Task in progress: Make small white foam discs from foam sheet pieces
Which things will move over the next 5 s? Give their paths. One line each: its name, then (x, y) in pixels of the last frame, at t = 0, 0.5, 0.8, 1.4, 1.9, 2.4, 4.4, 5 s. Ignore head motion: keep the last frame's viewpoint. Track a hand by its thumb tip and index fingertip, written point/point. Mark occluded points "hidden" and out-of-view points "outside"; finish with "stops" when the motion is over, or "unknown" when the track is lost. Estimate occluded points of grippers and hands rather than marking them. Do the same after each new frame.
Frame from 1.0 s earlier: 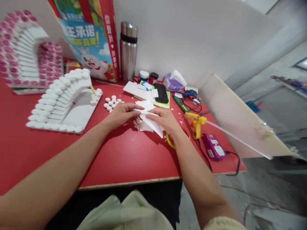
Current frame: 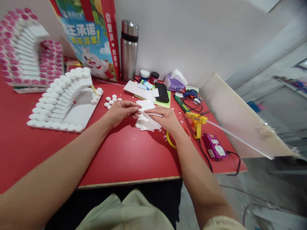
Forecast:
white tissue-like sheet piece: (150, 121) (153, 127) (152, 127) (154, 129) (161, 130) (157, 126) (143, 119) (154, 130)
left hand: (140, 109)/(141, 107) (140, 113)/(140, 111) (140, 113)/(141, 112) (143, 115)/(143, 114) (145, 116)/(145, 113) (143, 115)/(145, 118) (143, 116)/(142, 121) (144, 113)/(142, 120)
right hand: (150, 115)/(145, 112) (165, 100)/(162, 99) (160, 108)/(161, 100) (154, 104)/(151, 107) (144, 117)/(147, 119) (142, 117)/(148, 120) (144, 117)/(146, 121) (146, 113)/(149, 116)

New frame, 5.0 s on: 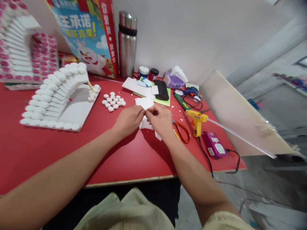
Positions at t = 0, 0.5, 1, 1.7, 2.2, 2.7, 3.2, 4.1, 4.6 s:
left hand: (144, 111)/(141, 118) (142, 112)/(142, 113) (148, 107)/(148, 115) (145, 107)/(145, 115) (145, 109)/(145, 115) (143, 109)/(141, 118) (144, 111)/(149, 107) (144, 107)/(146, 110) (144, 110)/(148, 113)
right hand: (145, 111)/(148, 114) (144, 108)/(145, 109) (146, 106)/(146, 108) (145, 105)/(146, 109) (145, 107)/(145, 112) (144, 108)/(143, 114) (146, 107)/(147, 115) (145, 102)/(143, 110) (144, 108)/(149, 112)

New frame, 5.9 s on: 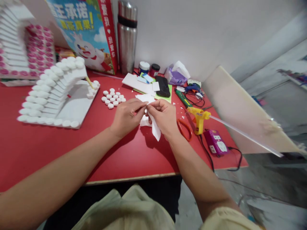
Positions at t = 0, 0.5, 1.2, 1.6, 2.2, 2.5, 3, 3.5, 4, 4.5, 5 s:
white tissue-like sheet piece: (155, 127) (160, 127) (153, 125) (156, 123) (159, 125) (159, 125) (159, 122) (158, 119) (160, 125) (161, 123) (154, 125)
left hand: (146, 106)/(151, 109) (148, 110)/(147, 109) (145, 105)/(147, 109) (148, 105)/(149, 106) (148, 107)/(147, 109) (148, 109)/(147, 110) (147, 110)/(144, 111) (147, 108)/(147, 108) stops

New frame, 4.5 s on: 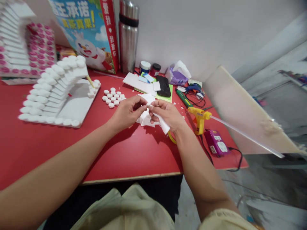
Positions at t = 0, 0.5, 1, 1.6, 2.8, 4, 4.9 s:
white tissue-like sheet piece: (162, 123) (155, 125) (158, 123) (161, 123) (158, 118) (157, 119) (156, 116)

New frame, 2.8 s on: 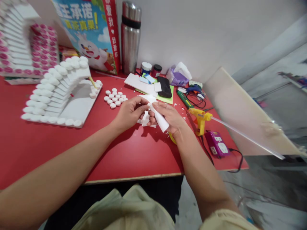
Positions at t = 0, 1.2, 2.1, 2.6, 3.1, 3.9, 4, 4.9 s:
white tissue-like sheet piece: (160, 119) (158, 120) (157, 117) (154, 121) (155, 120) (149, 123) (149, 123) (159, 122)
left hand: (150, 107)/(148, 107) (151, 107)/(152, 109) (150, 107)/(151, 109) (148, 106)/(151, 108) (151, 108)/(155, 108) (142, 103)/(147, 102) (143, 104)/(148, 101) (150, 106)/(154, 104)
right hand: (151, 103)/(151, 108) (149, 106)/(153, 109) (149, 108)/(154, 111) (148, 107)/(152, 111) (150, 108)/(153, 111) (143, 108)/(147, 104) (143, 108)/(144, 107) (148, 105)/(151, 109)

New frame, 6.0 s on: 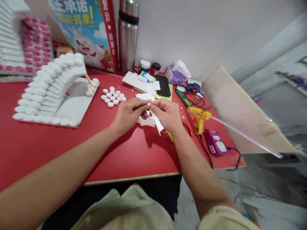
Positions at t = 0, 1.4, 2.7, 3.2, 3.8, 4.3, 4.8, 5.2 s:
white tissue-like sheet piece: (157, 121) (157, 120) (155, 111) (152, 116) (155, 111) (155, 109) stops

